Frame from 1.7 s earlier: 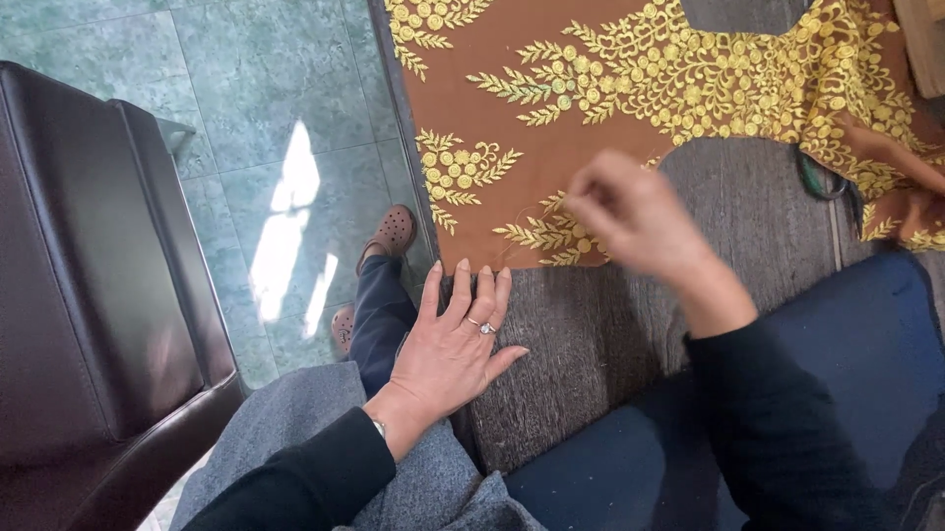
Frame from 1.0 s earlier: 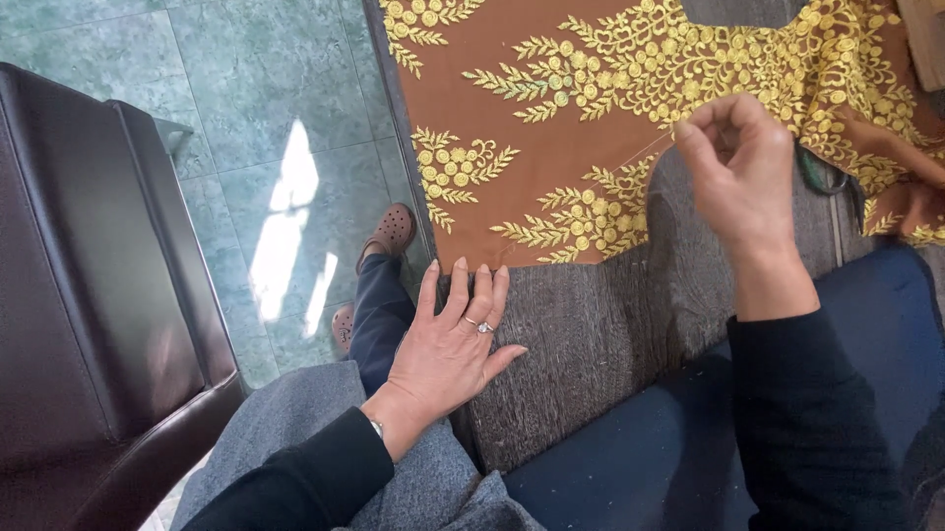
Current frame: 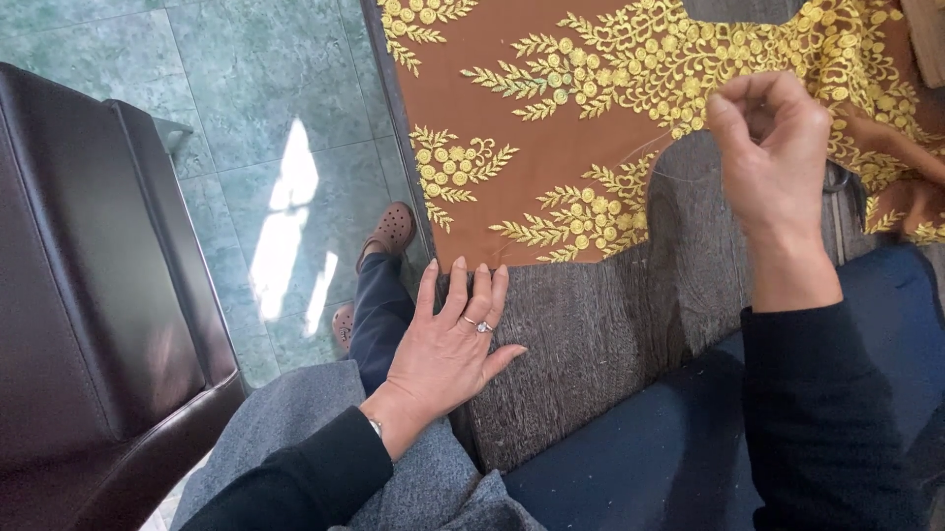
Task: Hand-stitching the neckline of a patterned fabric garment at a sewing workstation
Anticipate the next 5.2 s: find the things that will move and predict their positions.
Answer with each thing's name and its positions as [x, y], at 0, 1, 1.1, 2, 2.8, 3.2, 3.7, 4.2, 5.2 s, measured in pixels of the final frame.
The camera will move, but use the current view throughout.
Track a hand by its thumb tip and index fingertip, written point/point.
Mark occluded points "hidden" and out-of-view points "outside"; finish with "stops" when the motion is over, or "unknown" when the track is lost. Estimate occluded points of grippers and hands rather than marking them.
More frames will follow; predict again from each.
sewing needle with thread: [712, 96] [595, 194] [606, 185] [502, 238] [486, 260] [483, 261] [480, 261] [479, 263] [467, 270]
left hand: [525, 351]/[504, 270] [510, 313]/[494, 226] [500, 304]/[478, 218] [441, 296]/[427, 241] [486, 342]/[469, 276] stops
right hand: [718, 101]/[722, 97] [606, 196]/[594, 199] [620, 187]/[598, 183] [523, 244]/[519, 240] [505, 263]/[504, 259] [503, 261]/[501, 261] [497, 262]/[498, 257] [492, 258]/[497, 258] [479, 271]/[485, 258]

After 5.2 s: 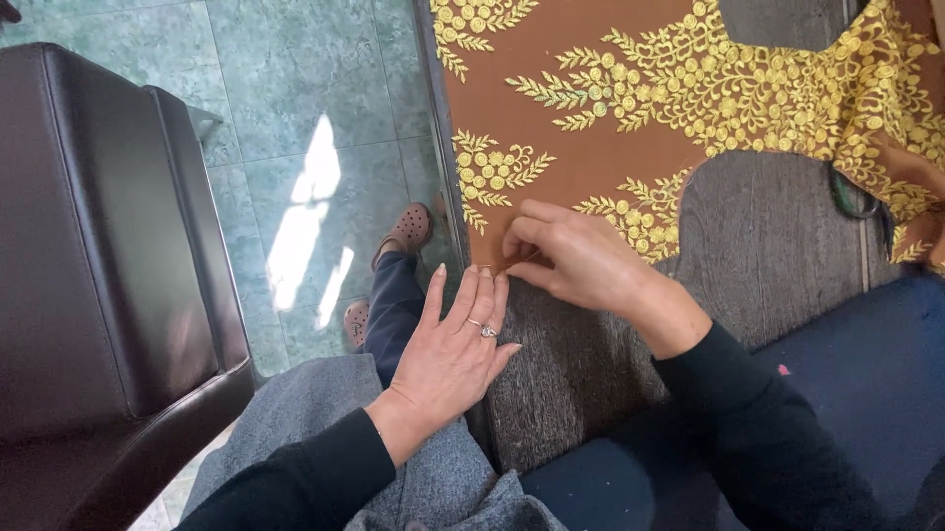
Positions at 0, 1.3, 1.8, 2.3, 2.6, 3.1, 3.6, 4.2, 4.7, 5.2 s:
sewing needle with thread: [501, 271] [467, 261] [814, 152] [494, 268] [513, 242] [609, 172] [623, 158] [635, 144] [829, 25] [636, 206]
left hand: [520, 343]/[504, 280] [520, 344]/[500, 282] [521, 346]/[508, 275] [518, 344]/[504, 281] [519, 343]/[505, 279] [519, 342]/[505, 278] [521, 343]/[507, 276] [522, 343]/[509, 272] [519, 338]/[504, 269] [531, 312]/[529, 231]
right hand: [513, 273]/[520, 261] [470, 257]/[476, 249] [875, 88]/[884, 76] [505, 271]/[518, 252] [523, 241]/[528, 237] [618, 174]/[621, 175] [631, 159]/[639, 158] [640, 144]/[653, 150] outside/[826, 44] [657, 197]/[634, 207]

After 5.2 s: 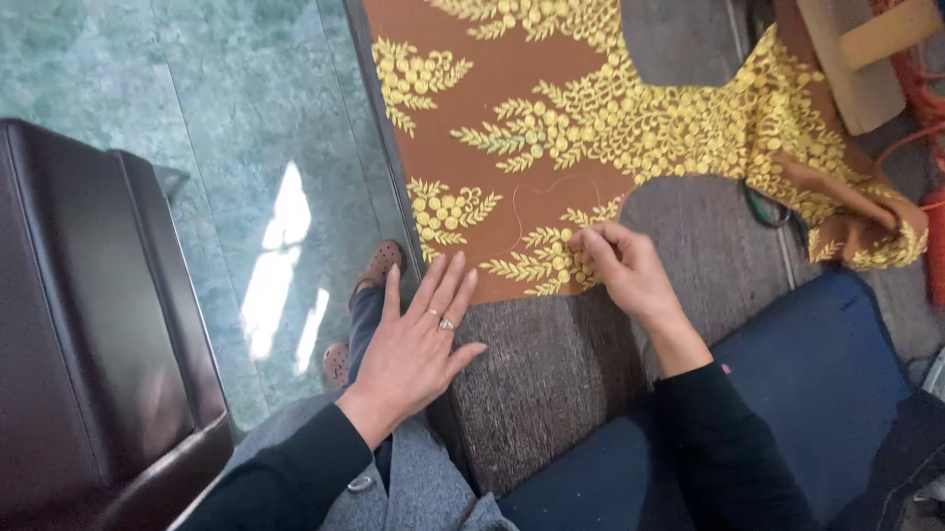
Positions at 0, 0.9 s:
sewing needle with thread: [574, 239] [817, 344]
left hand: [487, 345]/[478, 270] [622, 230]/[611, 228]
right hand: [590, 229]/[573, 239] [905, 307]/[896, 299]

